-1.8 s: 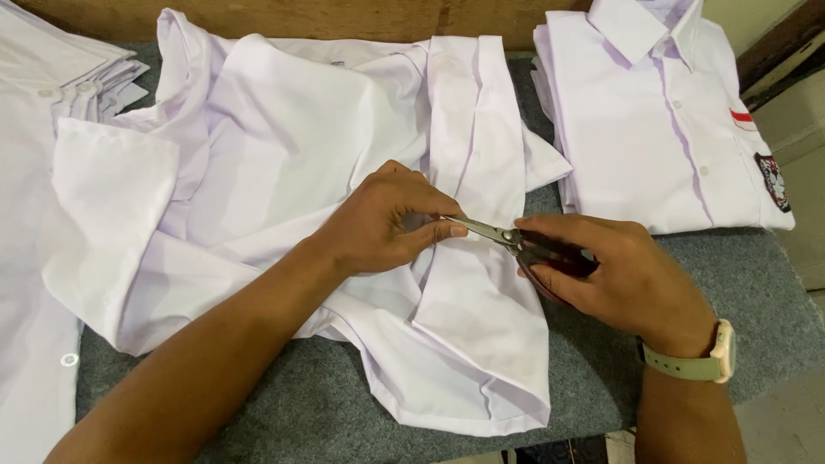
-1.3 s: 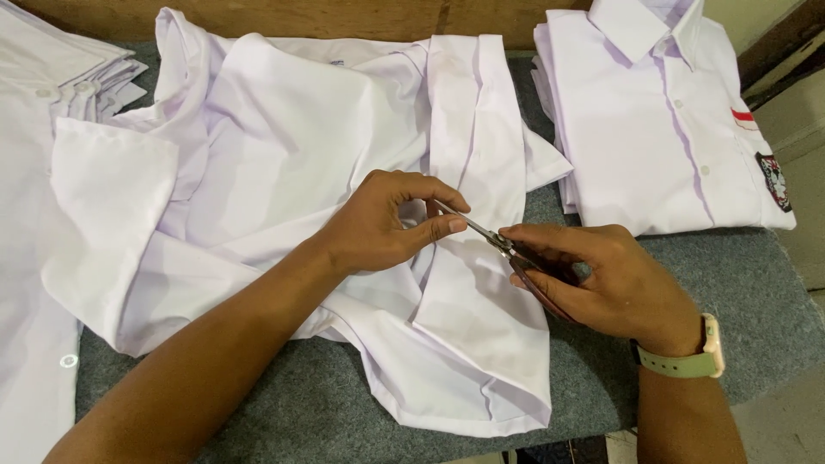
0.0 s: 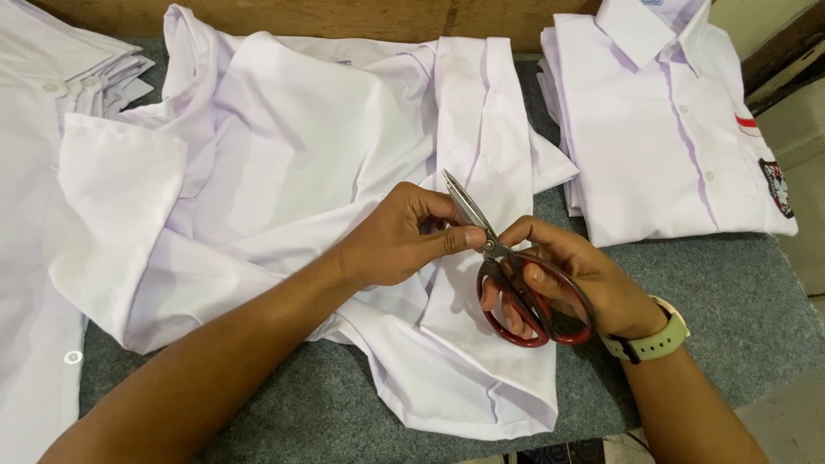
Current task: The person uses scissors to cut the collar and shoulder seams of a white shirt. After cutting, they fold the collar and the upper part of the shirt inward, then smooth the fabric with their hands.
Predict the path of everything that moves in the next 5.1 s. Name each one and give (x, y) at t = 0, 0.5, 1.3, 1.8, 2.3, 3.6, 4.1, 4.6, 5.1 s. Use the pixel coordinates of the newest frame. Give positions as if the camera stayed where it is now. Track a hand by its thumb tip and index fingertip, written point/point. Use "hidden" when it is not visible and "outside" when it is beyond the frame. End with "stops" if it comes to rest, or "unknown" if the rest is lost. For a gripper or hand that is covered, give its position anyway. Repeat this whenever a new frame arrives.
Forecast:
red-handled scissors: (507, 264) (504, 260) (505, 260) (504, 259) (547, 218) (550, 210) (551, 211) (552, 216) (554, 218)
left hand: (483, 237)/(493, 240) (481, 233)/(488, 242) (484, 235)/(489, 236) (482, 236)/(488, 235) (451, 176)/(476, 157) (454, 180)/(481, 170) stops
right hand: (524, 269)/(497, 267) (537, 270)/(477, 256) (533, 269)/(481, 249) (523, 272)/(489, 249) (579, 222)/(513, 197) (597, 200)/(508, 210) (601, 201)/(512, 211) (605, 208)/(514, 223) (610, 215)/(519, 226)

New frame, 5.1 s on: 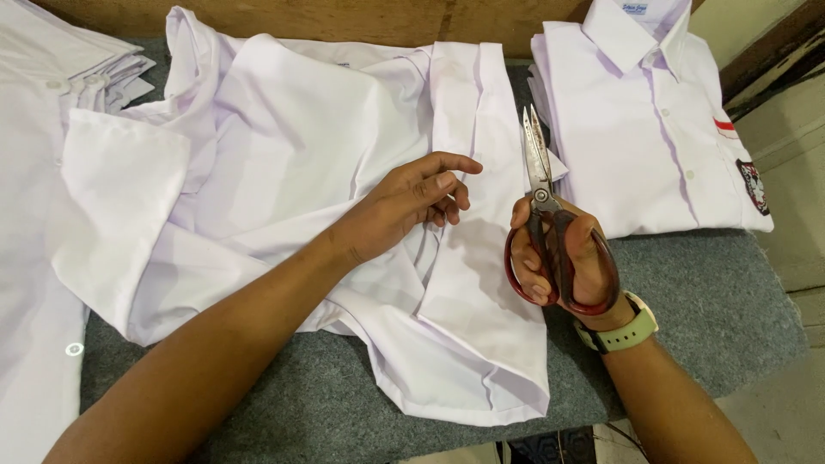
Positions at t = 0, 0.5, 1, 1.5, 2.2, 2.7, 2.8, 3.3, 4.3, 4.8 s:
red-handled scissors: (545, 214) (541, 216) (592, 209) (529, 264) (530, 254) (526, 251) (523, 250) (508, 242) (496, 241) (495, 241)
left hand: (450, 174)/(476, 168) (449, 167)/(476, 168) (430, 228)/(452, 214) (448, 225)/(450, 229) (446, 235)/(449, 234) (448, 221)/(448, 228) (450, 220)/(450, 227) (451, 214)/(451, 223) stops
right hand: (598, 210)/(513, 222) (577, 212)/(510, 221) (565, 220)/(559, 196) (515, 292)/(527, 247) (533, 280)/(537, 234) (527, 278)/(534, 232) (523, 275)/(532, 231) (500, 265)/(514, 222) (488, 266)/(504, 221) (485, 268)/(504, 226)

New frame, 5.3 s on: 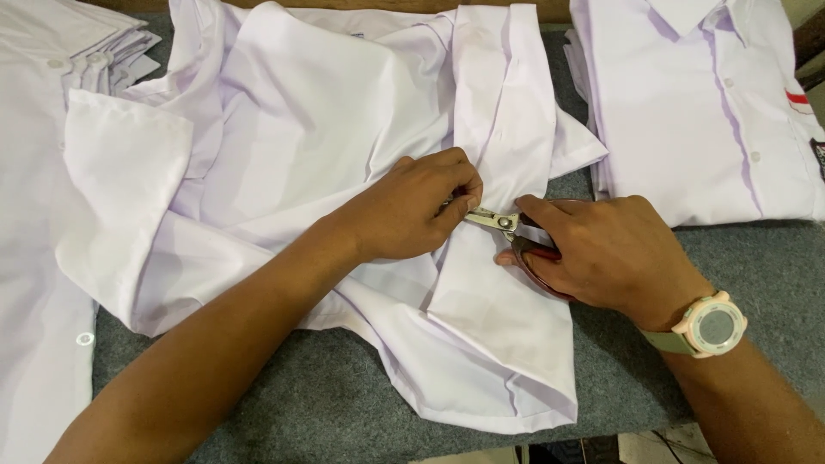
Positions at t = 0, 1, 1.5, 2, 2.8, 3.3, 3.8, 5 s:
red-handled scissors: (520, 229) (574, 202) (567, 203) (670, 172) (736, 277) (740, 296) stops
unbuttoned white shirt: (331, 197) (336, 210) (336, 210) (358, 227) (365, 249) (374, 244) (366, 228) (372, 243)
left hand: (471, 195)/(466, 216) outside (371, 382)/(451, 271) (237, 395)/(230, 403) (178, 109)/(125, 77) (193, 63)/(187, 111) outside/(133, 3) (204, 63)/(212, 44)
right hand: (507, 259)/(528, 204) (549, 225)/(577, 177) (542, 231)/(569, 190) (632, 186)/(659, 150) (739, 307)/(723, 244) (616, 120)/(615, 100) (560, 2)/(569, 18) (523, 23)/(522, 29)

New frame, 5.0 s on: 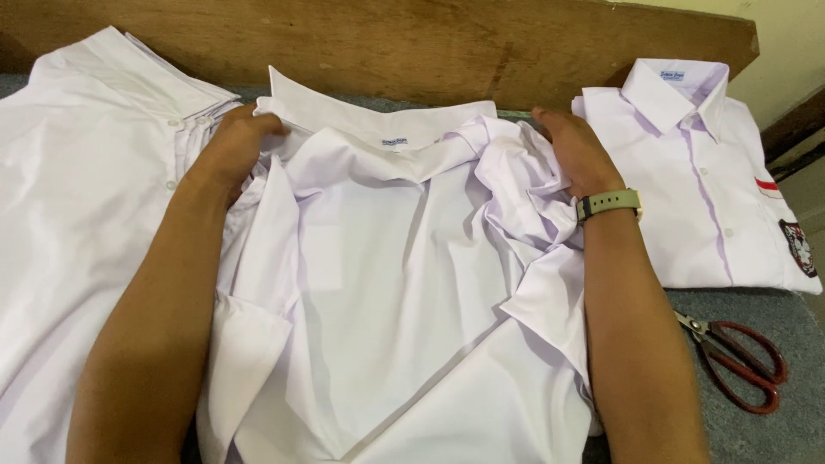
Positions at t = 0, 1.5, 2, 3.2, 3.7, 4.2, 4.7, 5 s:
left hand: (293, 133)/(297, 119) (283, 107)/(289, 118) (291, 99)/(293, 108) (298, 120)/(292, 129) (297, 139)/(257, 80) (351, 140)/(365, 141) (351, 150)/(362, 125) (364, 147)/(367, 146)
right hand: (536, 119)/(535, 120) (509, 135)/(502, 128) (512, 143)/(504, 136) (504, 134)/(519, 157) (510, 129)/(540, 106) (460, 149)/(456, 133) (448, 159)/(438, 132) (431, 150)/(430, 135)

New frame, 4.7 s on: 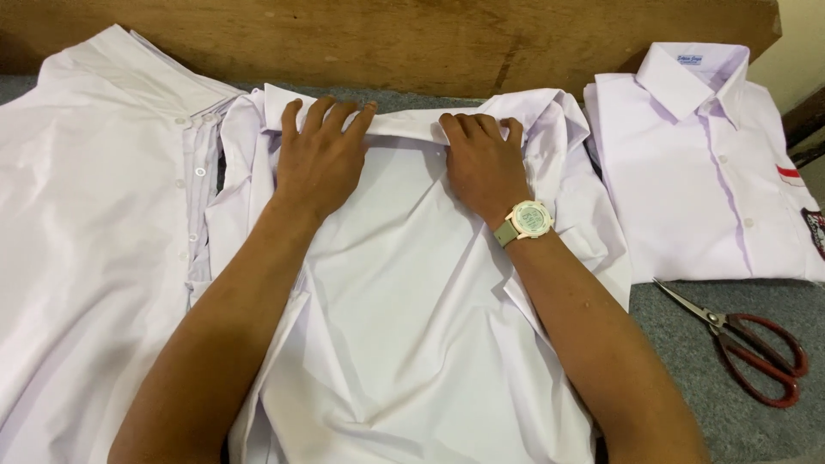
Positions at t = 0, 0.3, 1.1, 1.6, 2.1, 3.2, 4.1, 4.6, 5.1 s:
left hand: (358, 145)/(369, 118) (371, 141)/(374, 140) (383, 148)/(386, 153) (326, 119)/(324, 119) (309, 106)/(302, 104) (305, 105)/(304, 107) (350, 114)/(344, 121) (348, 103)/(332, 104) (389, 156)/(394, 145)
right hand: (456, 151)/(446, 124) (439, 143)/(437, 127) (426, 152)/(424, 150) (496, 126)/(494, 121) (516, 116)/(518, 113) (538, 103)/(550, 109) (509, 101)/(529, 100) (514, 102)/(521, 105) (435, 150)/(427, 144)

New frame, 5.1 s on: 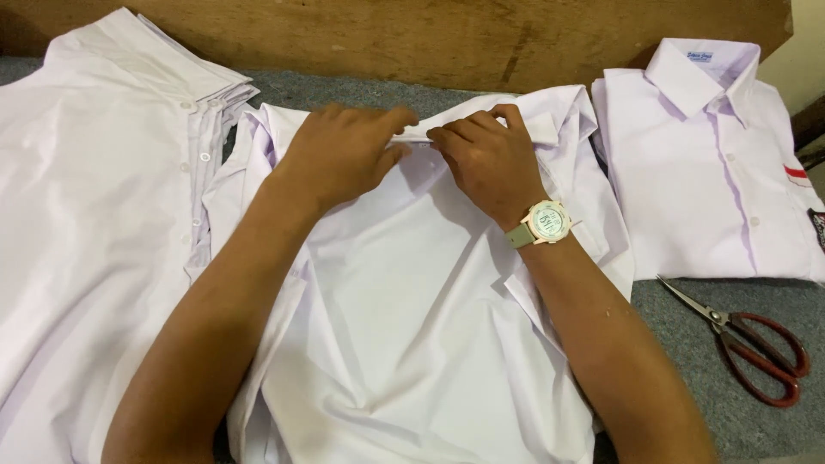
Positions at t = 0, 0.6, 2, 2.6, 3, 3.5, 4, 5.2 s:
left hand: (394, 145)/(399, 134) (380, 140)/(378, 145) (298, 125)/(296, 120) (278, 55)/(274, 78) (290, 81)/(293, 97) (297, 87)/(296, 98) (294, 91)/(297, 91) (323, 111)/(301, 91)
right hand: (441, 140)/(433, 134) (463, 141)/(462, 137) (536, 126)/(537, 122) (555, 82)/(564, 83) (542, 98)/(549, 102) (545, 110)/(551, 110) (547, 109)/(547, 123) (528, 122)/(545, 110)

